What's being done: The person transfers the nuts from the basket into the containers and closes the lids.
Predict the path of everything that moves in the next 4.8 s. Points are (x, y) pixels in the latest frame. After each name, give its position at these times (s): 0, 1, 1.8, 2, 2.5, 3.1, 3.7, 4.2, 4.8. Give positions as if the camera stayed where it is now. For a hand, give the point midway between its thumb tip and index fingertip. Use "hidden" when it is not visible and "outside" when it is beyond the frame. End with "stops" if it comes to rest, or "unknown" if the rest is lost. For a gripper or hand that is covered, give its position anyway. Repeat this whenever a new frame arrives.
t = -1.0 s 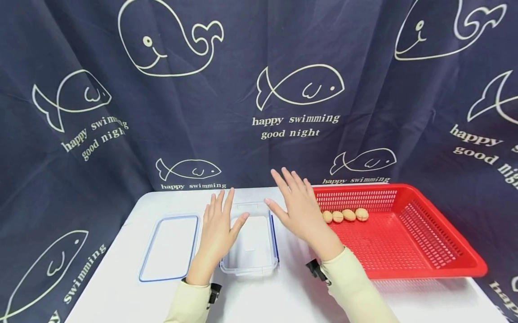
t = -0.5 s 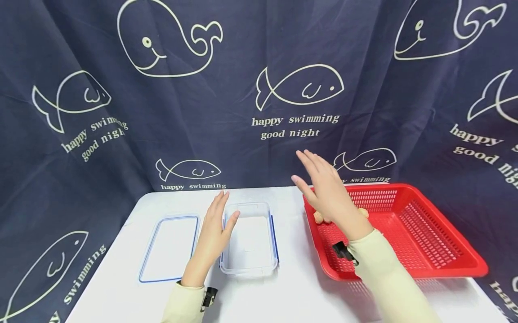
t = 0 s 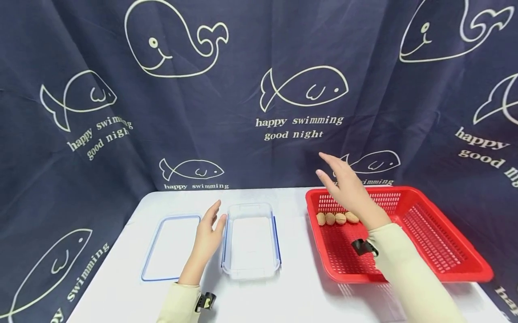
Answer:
tan walnut: (365, 216) (365, 216) (365, 216) (365, 216) (365, 216) (365, 218) (366, 215) (373, 211) (368, 201)
left hand: (226, 209) (231, 228) stops
right hand: (324, 164) (360, 166) (376, 180) (374, 186) (373, 204) (370, 218) (371, 217) (378, 212) (373, 201)

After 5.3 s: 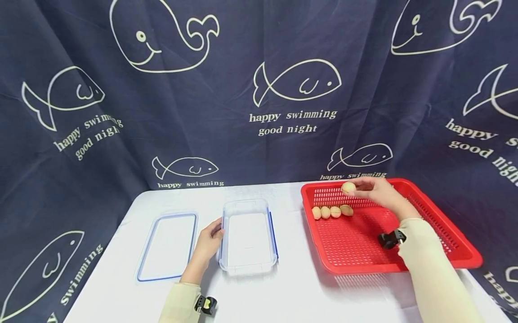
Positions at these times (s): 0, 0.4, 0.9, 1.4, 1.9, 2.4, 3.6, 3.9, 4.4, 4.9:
tan walnut: (349, 188) (337, 184) (320, 180) (294, 182) (269, 194) (248, 209) (235, 234) (234, 239) (233, 243) (232, 245)
right hand: (355, 189) (343, 184) (325, 180) (300, 183) (274, 194) (253, 210) (239, 234) (238, 240) (238, 245) (239, 237)

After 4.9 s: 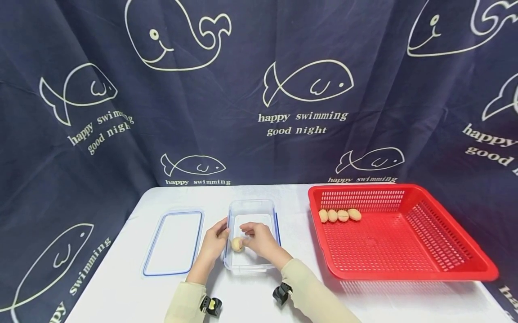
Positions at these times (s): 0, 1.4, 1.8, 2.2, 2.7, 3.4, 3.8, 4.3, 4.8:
right hand: (245, 236) (279, 168) (304, 162) (325, 161) (347, 165) (356, 178) (360, 191) (364, 208) (361, 216)

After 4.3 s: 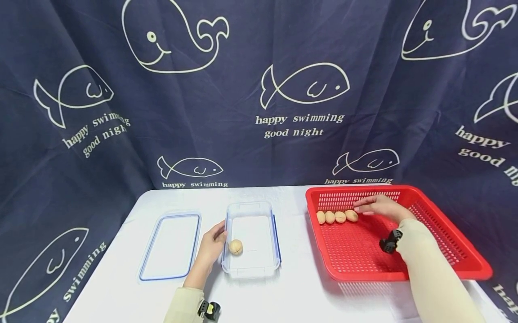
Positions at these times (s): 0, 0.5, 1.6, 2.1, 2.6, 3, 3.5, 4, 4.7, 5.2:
tan walnut: (351, 216) (352, 216) (356, 211) (360, 199) (354, 187) (342, 180) (326, 177) (304, 177) (267, 186) (248, 202)
right hand: (361, 209) (358, 217) (363, 213) (368, 200) (362, 188) (350, 181) (333, 179) (312, 179) (274, 190) (254, 205)

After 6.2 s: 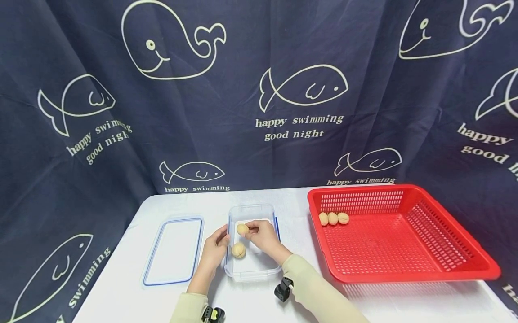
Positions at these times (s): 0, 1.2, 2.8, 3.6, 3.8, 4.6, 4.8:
right hand: (249, 233) (247, 238) (255, 196) (293, 173) (306, 173) (333, 180) (337, 183)

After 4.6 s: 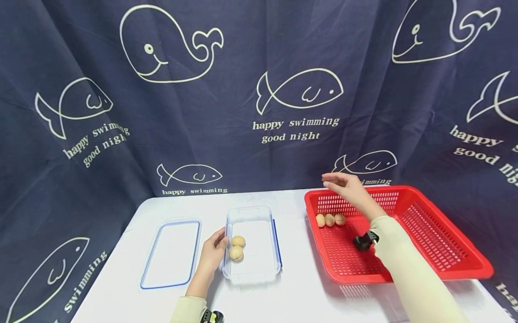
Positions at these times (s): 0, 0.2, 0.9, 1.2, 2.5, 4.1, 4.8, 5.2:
tan walnut: (340, 220) (340, 220) (340, 220) (340, 220) (340, 216) (322, 187) (294, 186) (275, 193)
right hand: (329, 181) (333, 185) (346, 208) (349, 215) (347, 216) (330, 188) (301, 186) (280, 195)

